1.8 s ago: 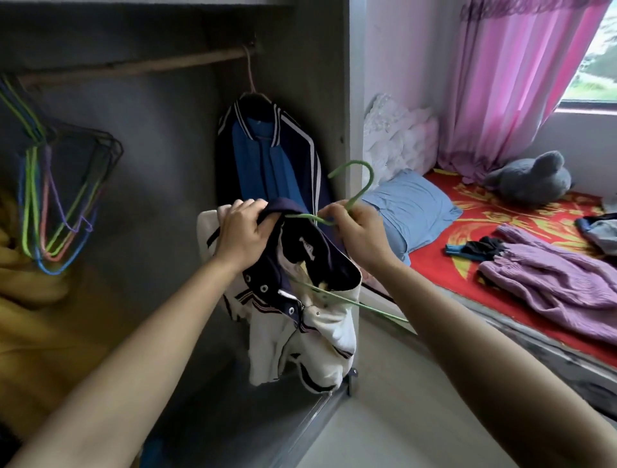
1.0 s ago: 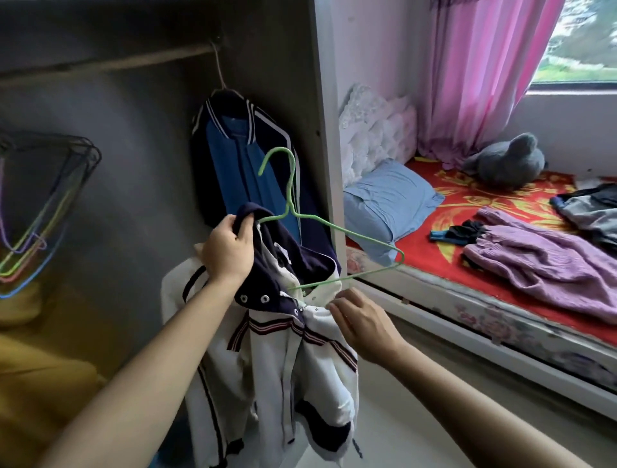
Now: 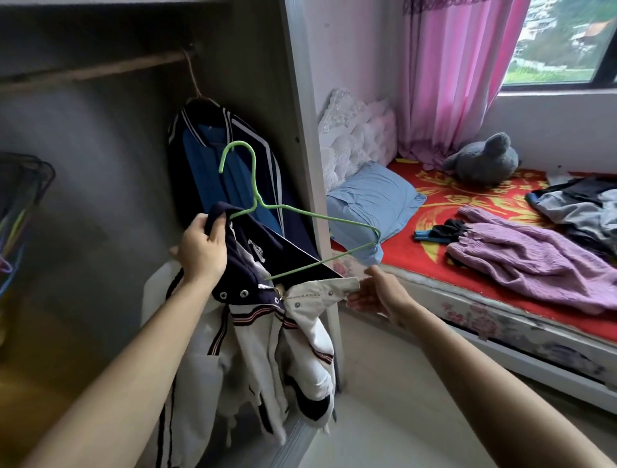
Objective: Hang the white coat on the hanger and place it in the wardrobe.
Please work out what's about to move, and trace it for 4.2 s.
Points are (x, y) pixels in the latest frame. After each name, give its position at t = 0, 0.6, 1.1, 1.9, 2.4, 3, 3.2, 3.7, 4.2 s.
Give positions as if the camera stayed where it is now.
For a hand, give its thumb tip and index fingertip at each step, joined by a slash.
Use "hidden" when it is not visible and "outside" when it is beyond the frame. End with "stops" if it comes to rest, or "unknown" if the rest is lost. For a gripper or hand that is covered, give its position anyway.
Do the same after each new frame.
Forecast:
white coat with navy collar: (255, 338) (255, 318) (276, 332) (295, 328) (310, 357) (333, 346) (336, 334) (322, 322) (322, 335)
green hanger: (265, 227) (257, 218) (264, 231) (280, 229) (329, 256) (304, 260) (297, 255) (298, 240) (298, 241)
left hand: (216, 212)/(217, 229) (206, 211)/(209, 228) (223, 222)/(220, 238) (256, 232)/(245, 243) (326, 261)/(321, 251) (299, 258)/(300, 256) (288, 251)/(291, 250) (279, 224)/(289, 227) (269, 221)/(277, 228)
right hand: (359, 272)/(349, 292) (346, 281)/(334, 268) (397, 233)/(375, 253) (400, 232)/(407, 235) (351, 263)/(351, 256) (346, 279)/(321, 260) (370, 272)/(362, 273) (385, 223)/(383, 216) (314, 240)/(315, 235)

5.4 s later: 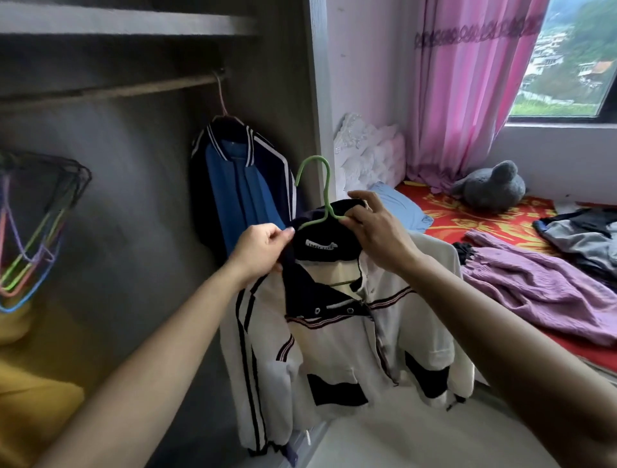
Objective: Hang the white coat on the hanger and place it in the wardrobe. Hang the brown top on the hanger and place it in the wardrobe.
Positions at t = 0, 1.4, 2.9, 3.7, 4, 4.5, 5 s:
white coat with navy collar: (337, 328) (315, 286) (273, 229) (302, 288) stops
green hanger: (330, 227) (235, 157) (209, 117) hidden hidden hidden hidden
left hand: (293, 228)/(285, 248) (195, 198)/(191, 177) (199, 168)/(198, 163) (601, 413)/(594, 350) outside unknown
right hand: (342, 220)/(347, 222) (235, 150)/(251, 160) (274, 191)/(275, 171) outside unknown

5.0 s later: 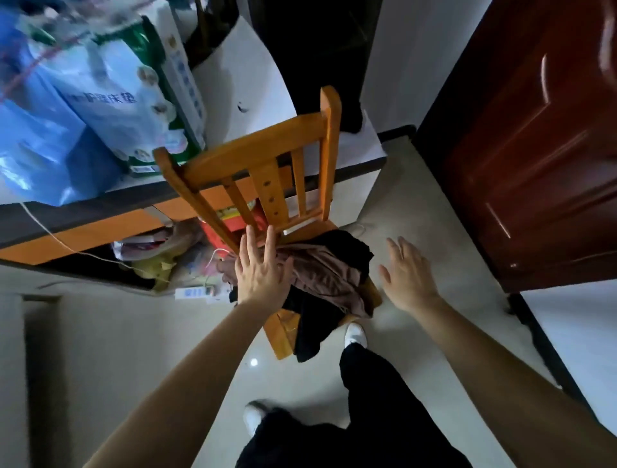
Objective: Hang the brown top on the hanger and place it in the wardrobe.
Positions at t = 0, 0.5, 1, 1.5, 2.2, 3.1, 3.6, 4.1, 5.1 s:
brown top: (313, 275) (306, 267) (311, 269) (289, 218) (242, 237) outside outside outside hidden
left hand: (291, 257)/(269, 225) (314, 285)/(314, 262) (306, 297)/(300, 293) (218, 265)/(221, 263) (158, 226)/(76, 159) outside unknown
right hand: (381, 264)/(391, 238) (362, 289)/(372, 279) (368, 267)/(364, 275) (325, 176)/(319, 178) (149, 115)/(122, 118) outside unknown

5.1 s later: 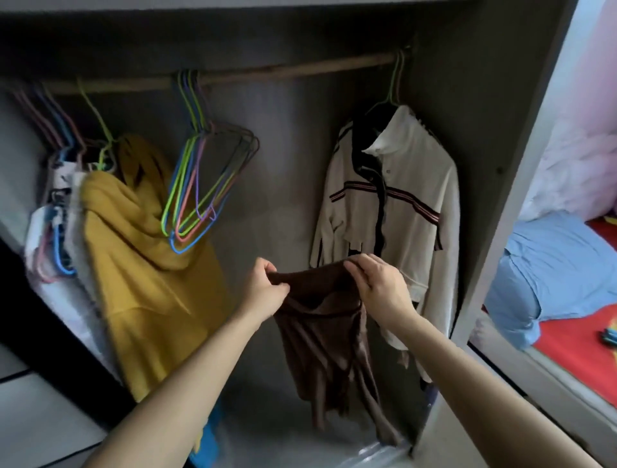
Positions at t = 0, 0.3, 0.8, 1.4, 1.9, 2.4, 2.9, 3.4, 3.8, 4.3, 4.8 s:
brown top: (326, 338) (277, 320) (241, 304) (189, 328) (211, 329) (218, 328) (217, 323) (220, 324) (219, 325) (236, 341) (309, 373)
pink hanger: (207, 183) (207, 183) (207, 183) (207, 183) (214, 169) (211, 157) (218, 141) (218, 141) (232, 146) (254, 166) (402, 329)
thin purple hanger: (212, 178) (212, 178) (212, 178) (212, 178) (227, 155) (231, 151) (258, 140) (273, 123) (281, 137) stops
left hand: (282, 287)/(275, 274) (229, 263)/(234, 255) (193, 258)/(194, 259) (168, 256)/(164, 234) (192, 256)/(195, 238) (192, 257)/(197, 239) (197, 256)/(203, 236) (193, 252)/(194, 234) (200, 250)/(199, 235) (224, 264)/(223, 259) (287, 289)/(291, 284)
right hand: (350, 263)/(348, 265) (310, 220)/(310, 223) (262, 210)/(267, 221) (191, 155)/(185, 156) (206, 173)/(212, 186) (236, 168)/(227, 179) (266, 146)/(270, 171) (293, 135)/(295, 147) (271, 162)/(288, 163) (301, 207)/(303, 209) (407, 295)/(407, 313)

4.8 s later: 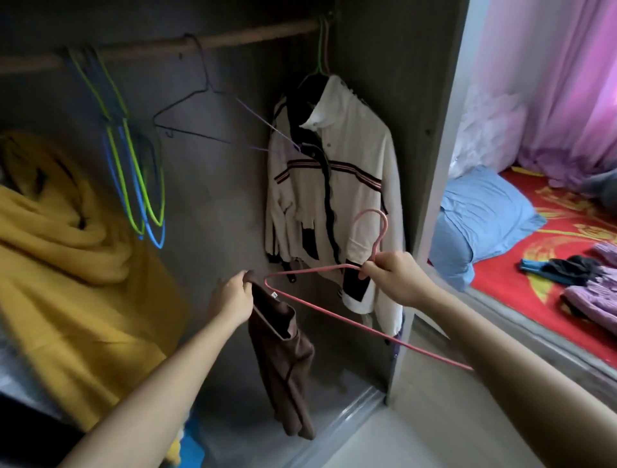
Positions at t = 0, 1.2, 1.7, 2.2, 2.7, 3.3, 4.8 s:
brown top: (281, 357) (343, 303) (319, 281) (303, 309) (298, 298) (296, 299) (342, 310)
pink hanger: (362, 294) (371, 286) (365, 276) (337, 259) (333, 257) (332, 261) (373, 254)
left hand: (245, 280)/(248, 273) (345, 254)/(350, 260) (349, 221)/(333, 238) (318, 199)/(302, 227) (314, 193)/(298, 222) (310, 192)/(295, 223) (302, 195)/(302, 226)
right hand: (362, 263)/(365, 279) (366, 245)/(357, 258) (367, 246)/(353, 259) (350, 315)/(337, 319) (346, 305)/(322, 288) (332, 315)/(333, 313) (392, 259)/(395, 261)

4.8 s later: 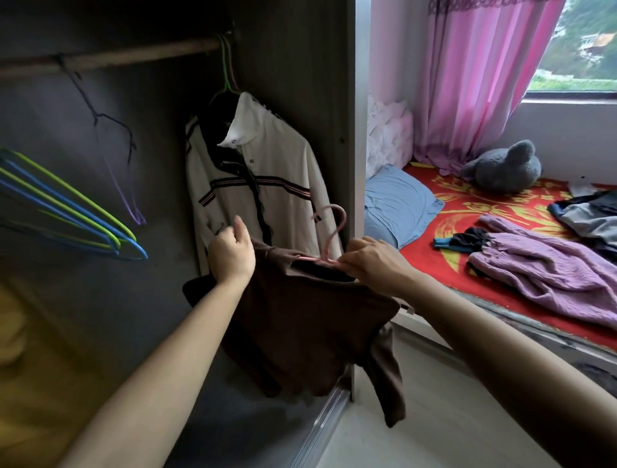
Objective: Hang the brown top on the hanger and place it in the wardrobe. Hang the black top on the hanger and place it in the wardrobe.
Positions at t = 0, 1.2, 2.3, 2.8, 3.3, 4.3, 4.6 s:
brown top: (299, 323) (274, 299) (291, 215) (265, 197) (262, 213) hidden hidden
pink hanger: (323, 262) (253, 207) (218, 108) (213, 91) (207, 95) hidden hidden
left hand: (236, 215)/(242, 246) (224, 219)/(229, 217) (201, 131)/(192, 123) (187, 111)/(157, 61) (215, 100)/(196, 84) unknown
right hand: (337, 262)/(339, 263) (307, 211)/(306, 208) (296, 111)/(299, 110) (273, 111)/(265, 111) (280, 138)/(290, 117) unknown

